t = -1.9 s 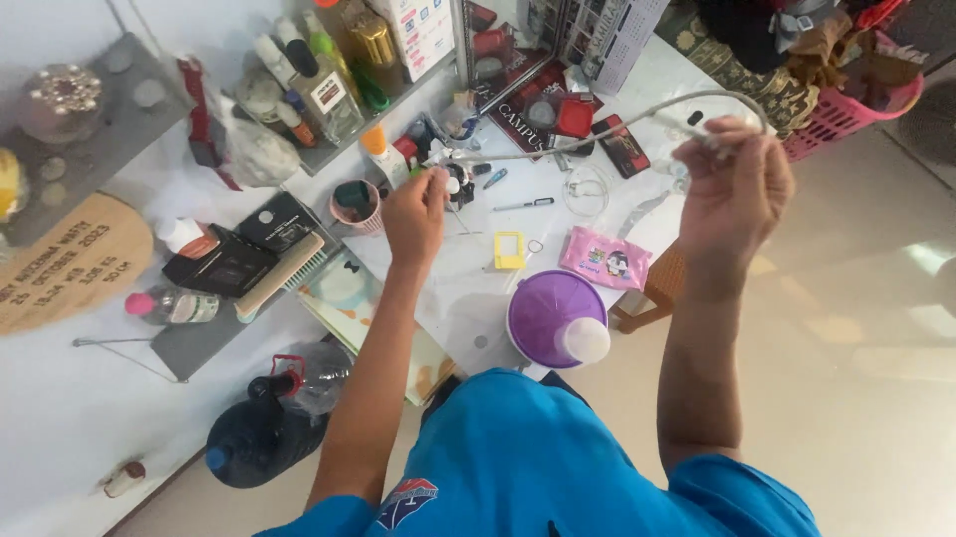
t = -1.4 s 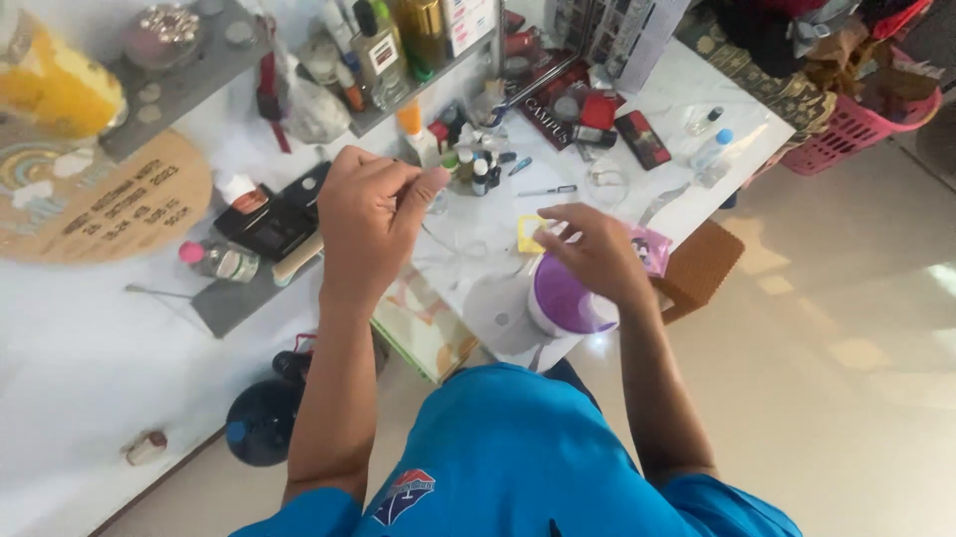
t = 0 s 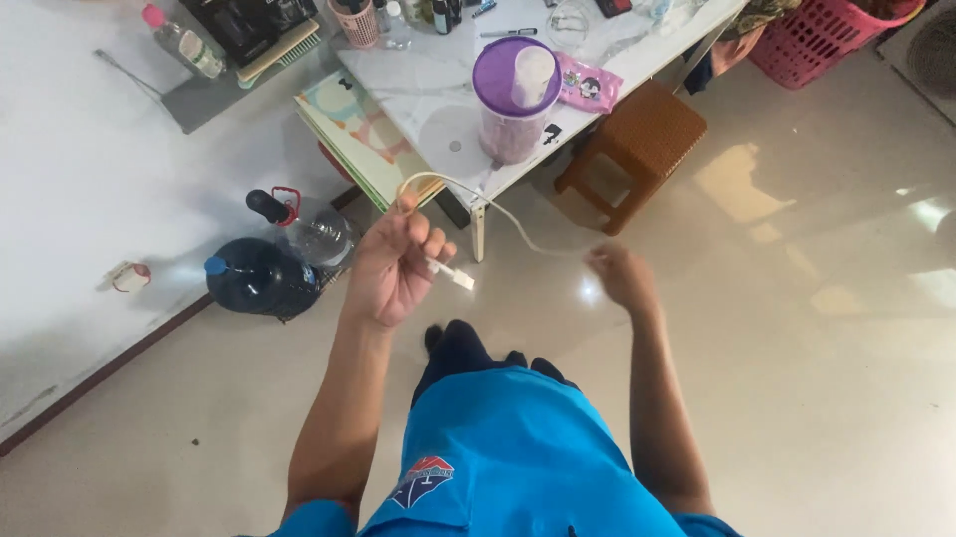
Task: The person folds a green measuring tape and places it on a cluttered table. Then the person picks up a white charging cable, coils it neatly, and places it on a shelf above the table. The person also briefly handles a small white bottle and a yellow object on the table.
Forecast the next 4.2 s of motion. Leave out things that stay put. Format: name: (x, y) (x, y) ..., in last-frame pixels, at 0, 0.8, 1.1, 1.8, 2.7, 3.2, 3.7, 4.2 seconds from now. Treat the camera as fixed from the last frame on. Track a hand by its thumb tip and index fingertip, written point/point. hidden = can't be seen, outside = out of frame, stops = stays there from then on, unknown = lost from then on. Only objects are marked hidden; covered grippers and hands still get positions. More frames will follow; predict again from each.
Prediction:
grey-white charging cable: (485, 201) (341, 317) (316, 279) (364, 264) (388, 250) (383, 258) (370, 229) (423, 255)
left hand: (403, 223)/(408, 202) (330, 263)/(347, 297) (290, 248)/(299, 230) (325, 251)/(342, 217) (412, 273)/(404, 224) (352, 242)/(358, 279) (327, 220)/(345, 241) (392, 237)/(402, 264)
right hand: (590, 260)/(592, 252) (345, 289)/(343, 300) (338, 295)/(352, 317) (400, 278)/(401, 283) (424, 253)/(427, 256) (538, 183)/(534, 190) (537, 187)/(547, 198) (508, 204)/(496, 212)

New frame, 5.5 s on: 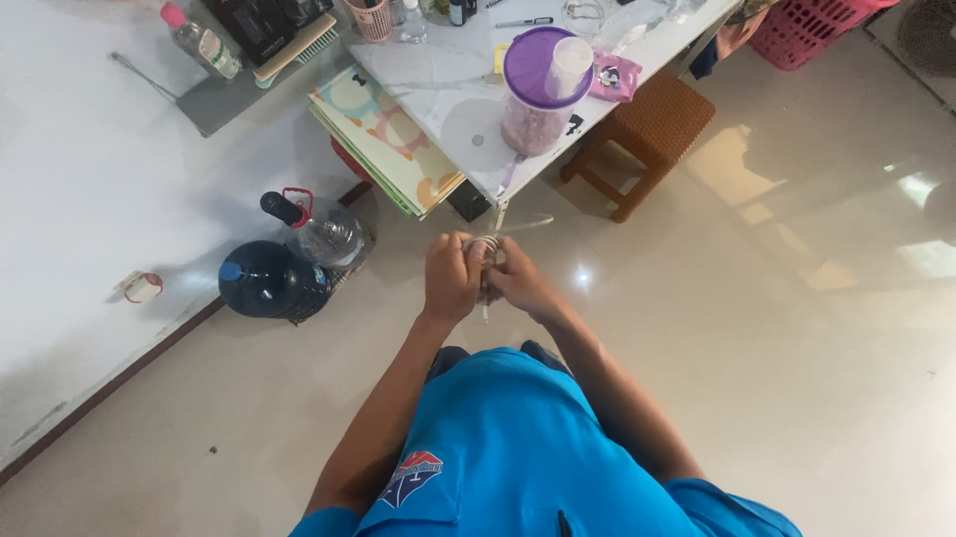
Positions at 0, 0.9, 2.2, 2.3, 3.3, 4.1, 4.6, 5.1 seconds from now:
grey-white charging cable: (488, 251) (456, 229) (509, 267) (506, 271) (478, 262) (496, 267) (505, 271) (444, 245)
left hand: (475, 242)/(471, 248) (432, 235)/(442, 249) (484, 264)/(479, 280) (508, 279)/(485, 290) (456, 260)/(451, 272) (474, 259)/(473, 286) (501, 275)/(484, 287) (445, 235)/(436, 261)
right hand: (480, 268)/(482, 247) (599, 203)/(587, 209) (498, 279)/(500, 281) (506, 285)/(509, 289) (574, 224)/(568, 228) (521, 273)/(520, 281) (507, 273)/(493, 275) (520, 284)/(513, 294)

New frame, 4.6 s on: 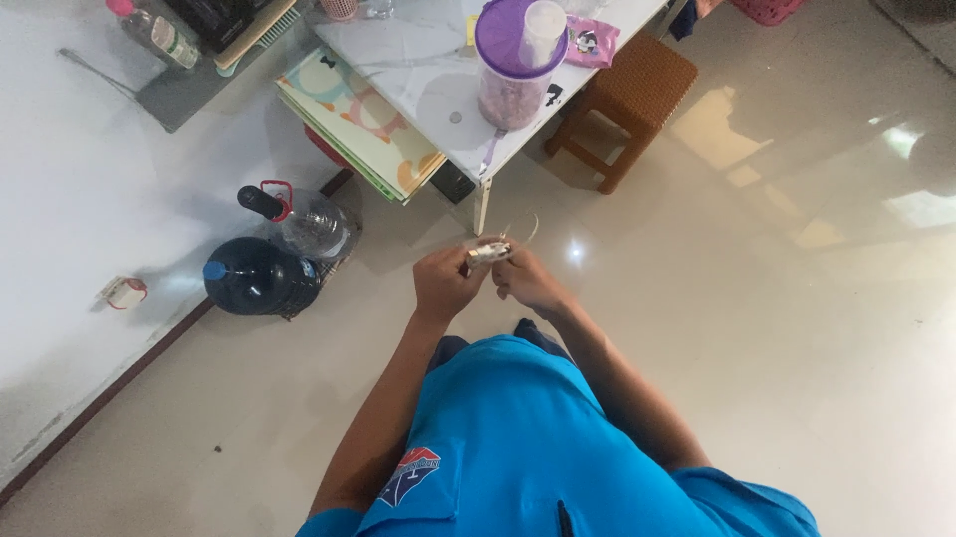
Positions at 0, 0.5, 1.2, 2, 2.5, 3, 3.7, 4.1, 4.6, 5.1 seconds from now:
grey-white charging cable: (490, 251) (426, 228) (480, 239) (497, 254) (492, 265) (476, 243) (567, 249) (640, 221) (700, 170) (800, 55)
left hand: (486, 255)/(469, 268) (428, 218)/(420, 245) (470, 241)/(467, 232) (481, 243)/(474, 266) (492, 254)/(482, 273) (468, 224)/(453, 241) (559, 241)/(542, 244) (634, 214)/(611, 217) (705, 154)/(694, 142) (811, 31)/(821, 13)
right hand: (492, 252)/(478, 255) (507, 263)/(500, 273) (533, 223)/(537, 233) (510, 243)/(504, 259) (496, 265)/(494, 263) (515, 243)/(508, 241) (570, 215)/(564, 210) (629, 189)/(624, 189) (705, 140)/(698, 142) (811, 29)/(800, 32)

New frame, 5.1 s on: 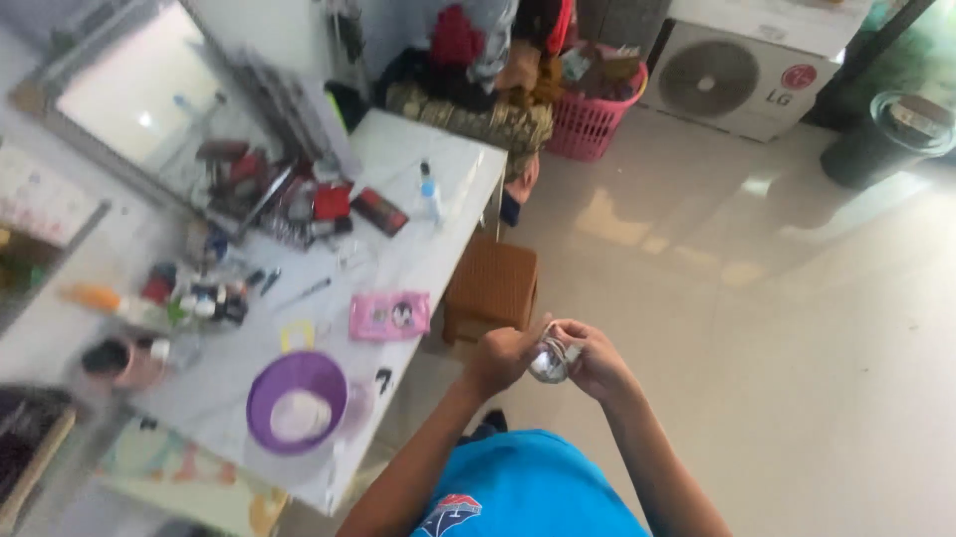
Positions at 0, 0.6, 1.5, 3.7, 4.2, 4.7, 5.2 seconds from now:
grey-white charging cable: (550, 358) (631, 195) (650, 41) outside hidden hidden hidden
left hand: (544, 345)/(547, 323) (625, 174)/(634, 152) (647, 45)/(640, 53) outside outside (449, 183)/(440, 192) (392, 242)/(382, 256)
right hand: (550, 329)/(545, 328) (633, 191)/(626, 193) (658, 24)/(655, 44) outside outside (430, 112)/(420, 114) (409, 165)/(401, 170)

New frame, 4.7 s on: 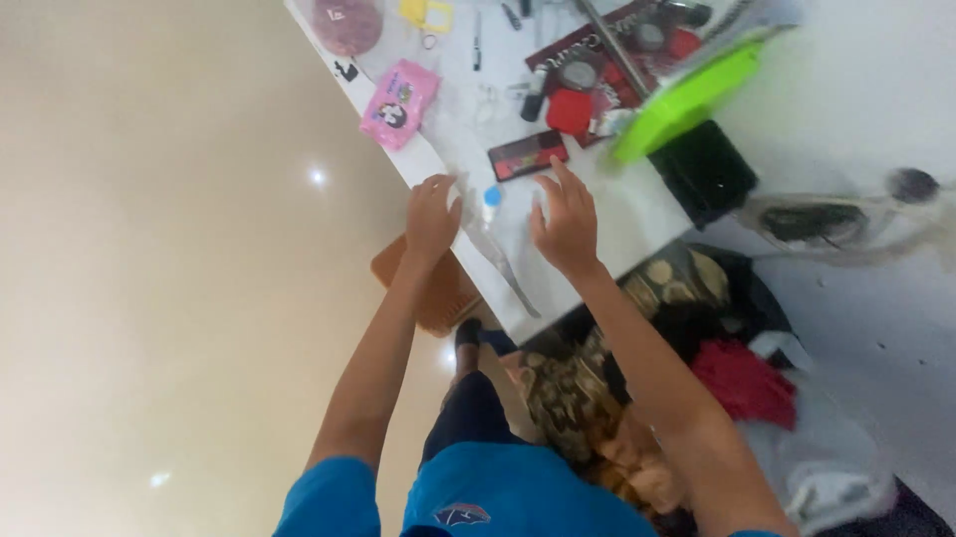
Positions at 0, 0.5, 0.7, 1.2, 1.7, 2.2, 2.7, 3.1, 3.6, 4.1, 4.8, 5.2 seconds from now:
white flat charging cable: (484, 104) (484, 104) (476, 105) (519, 142) (613, 440) outside outside outside outside outside outside outside
left hand: (458, 196)/(453, 179) (486, 149)/(476, 131) (483, 136)/(476, 134) (519, 122)/(530, 144) (618, 412)/(587, 443) outside outside outside outside outside outside outside
right hand: (537, 199)/(535, 179) (524, 176)/(525, 164) (536, 189)/(536, 181) (575, 217)/(583, 195) (626, 420)/(613, 426) outside outside outside outside outside outside outside

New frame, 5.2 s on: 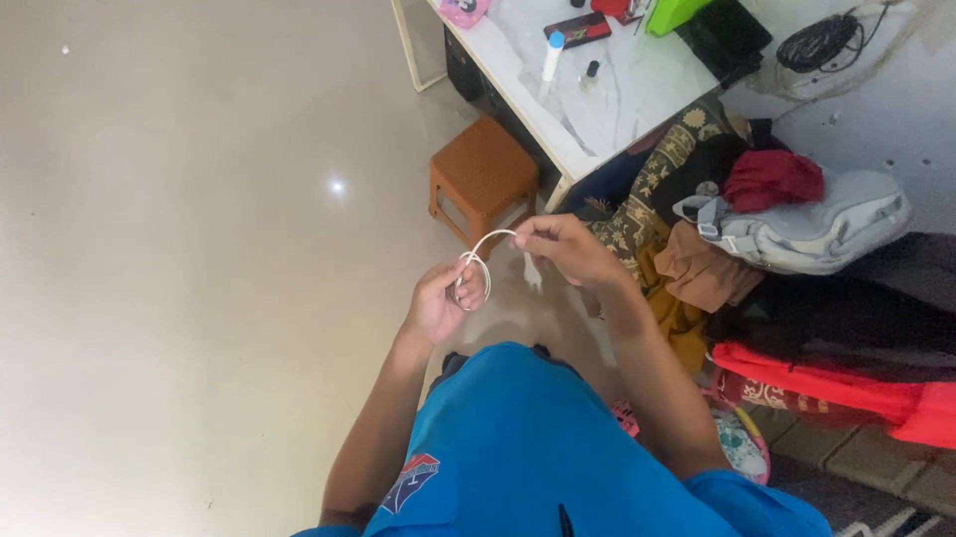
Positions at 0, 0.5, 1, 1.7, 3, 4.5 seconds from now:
white flat charging cable: (478, 268) (436, 245) (490, 226) (477, 292) (431, 247) (479, 268)
left hand: (466, 258)/(468, 275) (404, 243)/(429, 251) (484, 265)/(457, 220) (496, 288)/(512, 293) (431, 240)/(424, 210) (469, 246)/(476, 277)
right hand: (516, 236)/(517, 247) (559, 244)/(569, 252) (510, 244)/(503, 241) (491, 275)/(475, 267) (489, 273)/(481, 276) (497, 231)/(492, 244)

